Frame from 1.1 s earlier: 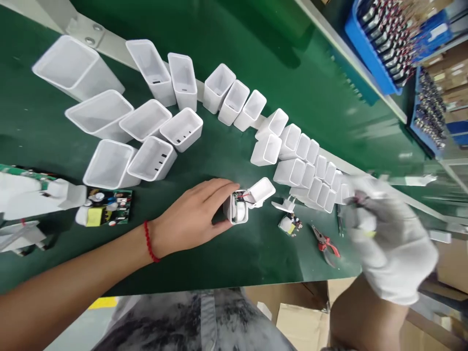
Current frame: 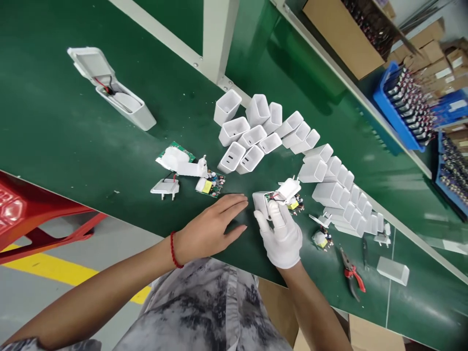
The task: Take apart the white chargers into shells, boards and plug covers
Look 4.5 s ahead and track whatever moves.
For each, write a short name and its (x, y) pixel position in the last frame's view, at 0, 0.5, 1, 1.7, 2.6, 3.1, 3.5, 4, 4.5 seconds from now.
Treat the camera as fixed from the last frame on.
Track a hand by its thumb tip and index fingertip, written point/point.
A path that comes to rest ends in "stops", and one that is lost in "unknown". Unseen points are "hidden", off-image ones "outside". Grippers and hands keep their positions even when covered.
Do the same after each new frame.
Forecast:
white charger shell: (262, 204) (260, 204) (265, 207) (264, 205) (348, 225) (380, 154) (362, 149) (404, 164) (404, 164)
circuit board with plug cover: (279, 197) (271, 202) (278, 205) (276, 204) (367, 166) (413, 147) (377, 143) (425, 157) (425, 157)
white charger shell: (250, 160) (250, 160) (250, 160) (250, 160) (250, 160) (250, 160) (250, 160) (250, 164) (274, 212)
circuit board with plug cover: (295, 203) (295, 203) (295, 203) (295, 203) (295, 203) (295, 203) (295, 203) (291, 199) (326, 225)
left hand: (243, 225)/(251, 204) (234, 216)/(240, 204) (236, 214)/(243, 206) (236, 212)/(245, 205) (240, 217)/(246, 208) (274, 220)/(279, 211) (282, 191)/(291, 182) (253, 180)/(252, 179) (274, 230)/(288, 198)
right hand: (263, 211)/(273, 199) (269, 218)/(270, 207) (268, 218)/(278, 207) (268, 217)/(273, 205) (361, 223)/(338, 203) (386, 156)/(394, 143) (364, 144)/(366, 141) (289, 202)/(297, 183) (334, 239)/(335, 210)

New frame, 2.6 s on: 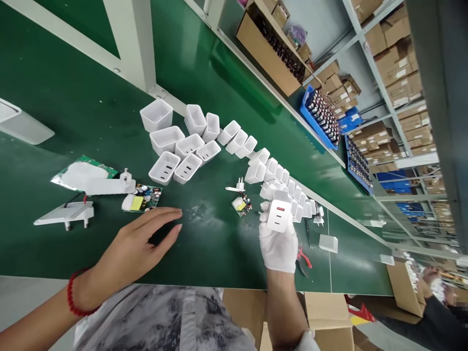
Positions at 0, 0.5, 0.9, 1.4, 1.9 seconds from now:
white charger shell: (279, 215) (301, 154) (293, 151) (310, 160) (310, 160)
circuit board with plug cover: (291, 164) (319, 147) (301, 146) (320, 154) (320, 154)
white charger shell: (187, 169) (187, 169) (187, 169) (186, 173) (219, 217)
circuit board with plug cover: (241, 201) (241, 201) (241, 201) (239, 201) (262, 219)
left hand: (178, 230)/(184, 219) (215, 225)/(222, 215) (220, 195)/(228, 185) (188, 188)/(188, 188) (219, 235)/(229, 201)
right hand: (286, 212)/(271, 198) (304, 155)/(308, 145) (293, 147)/(294, 144) (237, 204)/(243, 185) (266, 231)/(268, 204)

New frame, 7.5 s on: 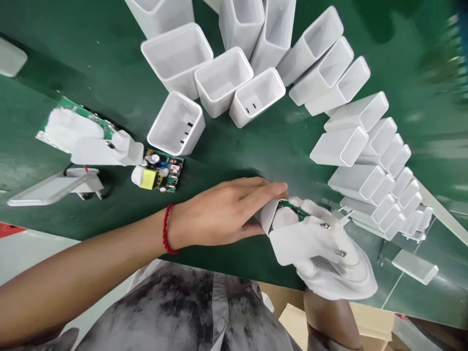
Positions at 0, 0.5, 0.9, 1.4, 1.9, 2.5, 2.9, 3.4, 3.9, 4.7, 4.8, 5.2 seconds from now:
white charger shell: (272, 216) (271, 217) (266, 220) (270, 236) (291, 256) (285, 258) (285, 236) (309, 257) hidden outside outside outside
circuit board with plug cover: hidden (293, 229) (288, 235) (278, 246) (281, 268) hidden (288, 259) (313, 299) outside outside outside outside
left hand: (268, 222)/(293, 193) (267, 223)/(294, 193) (269, 225)/(289, 192) (257, 223)/(286, 198) (238, 204)/(269, 184) (273, 232)/(288, 204) (269, 213)/(286, 205) (273, 222)/(281, 202) (367, 320)/(436, 282) (326, 210)/(351, 196) (330, 204)/(355, 189) (339, 169)/(331, 167)

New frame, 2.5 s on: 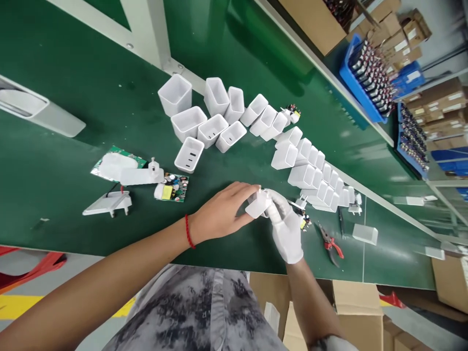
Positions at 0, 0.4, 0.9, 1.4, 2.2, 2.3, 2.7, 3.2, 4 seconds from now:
white charger shell: (260, 203) (261, 199) (274, 206) (391, 226) (384, 156) (381, 155) (395, 167) stops
circuit board with plug cover: (260, 205) (260, 198) (271, 208) (344, 176) (407, 148) (405, 148) (413, 160) stops
white charger shell: (284, 156) (284, 156) (284, 156) (284, 156) (284, 156) (284, 156) (285, 161) (269, 178) (275, 193)
circuit board with plug cover: (291, 114) (291, 114) (291, 114) (291, 114) (291, 114) (291, 114) (408, 135) (352, 164) (285, 200)
left hand: (257, 211)/(262, 192) (253, 202)/(262, 194) (257, 212)/(259, 196) (309, 233)/(321, 200) (287, 194)/(297, 183) (288, 189)/(298, 178) (287, 169)/(284, 169) (271, 189)/(269, 192) (303, 228)/(298, 207)
right hand: (268, 205)/(266, 194) (264, 199)/(262, 190) (269, 214)/(272, 190) (343, 206)/(322, 196) (367, 153)/(373, 153) (365, 153)/(370, 154) (342, 144)/(345, 153) unknown

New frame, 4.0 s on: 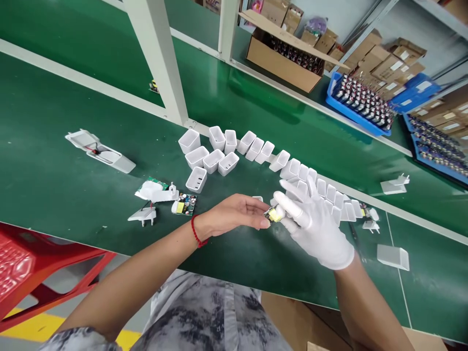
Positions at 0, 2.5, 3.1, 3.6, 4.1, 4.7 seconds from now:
white charger shell: (257, 203) (256, 211) (258, 209) (262, 208) stops
circuit board with plug cover: (276, 213) hidden (260, 194) (263, 192) (263, 196) (262, 201)
left hand: (272, 227)/(276, 213) (254, 216)/(257, 199) (252, 217)/(258, 197) (232, 201)/(243, 191) (233, 199)/(241, 195) (256, 206)/(261, 201)

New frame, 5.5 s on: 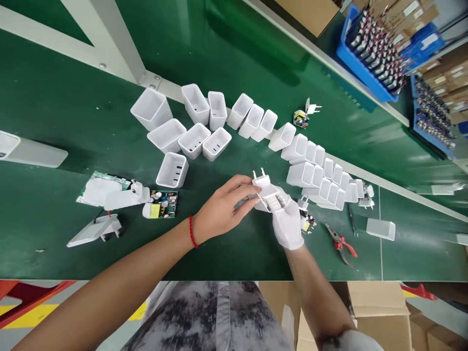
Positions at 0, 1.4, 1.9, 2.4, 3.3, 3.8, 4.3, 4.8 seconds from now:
white charger shell: (271, 201) (383, 148) hidden hidden (370, 161) stops
circuit board with plug cover: (268, 192) (413, 136) (399, 148) stops
white charger shell: (300, 175) (300, 175) (301, 176) (261, 193) (249, 202) stops
circuit board with plug cover: (303, 116) (303, 116) (379, 127) outside (269, 202) (265, 205) stops
left hand: (256, 199)/(262, 194) (293, 197)/(300, 185) (298, 183)/(296, 186) (257, 205)/(270, 176) (250, 211)/(259, 177) stops
right hand: (267, 194)/(264, 183) (385, 144)/(386, 141) (350, 138)/(359, 137) (389, 131)/(393, 113) (263, 217)/(300, 172) (260, 215)/(286, 177) (262, 216)/(285, 180) (266, 211)/(280, 182)

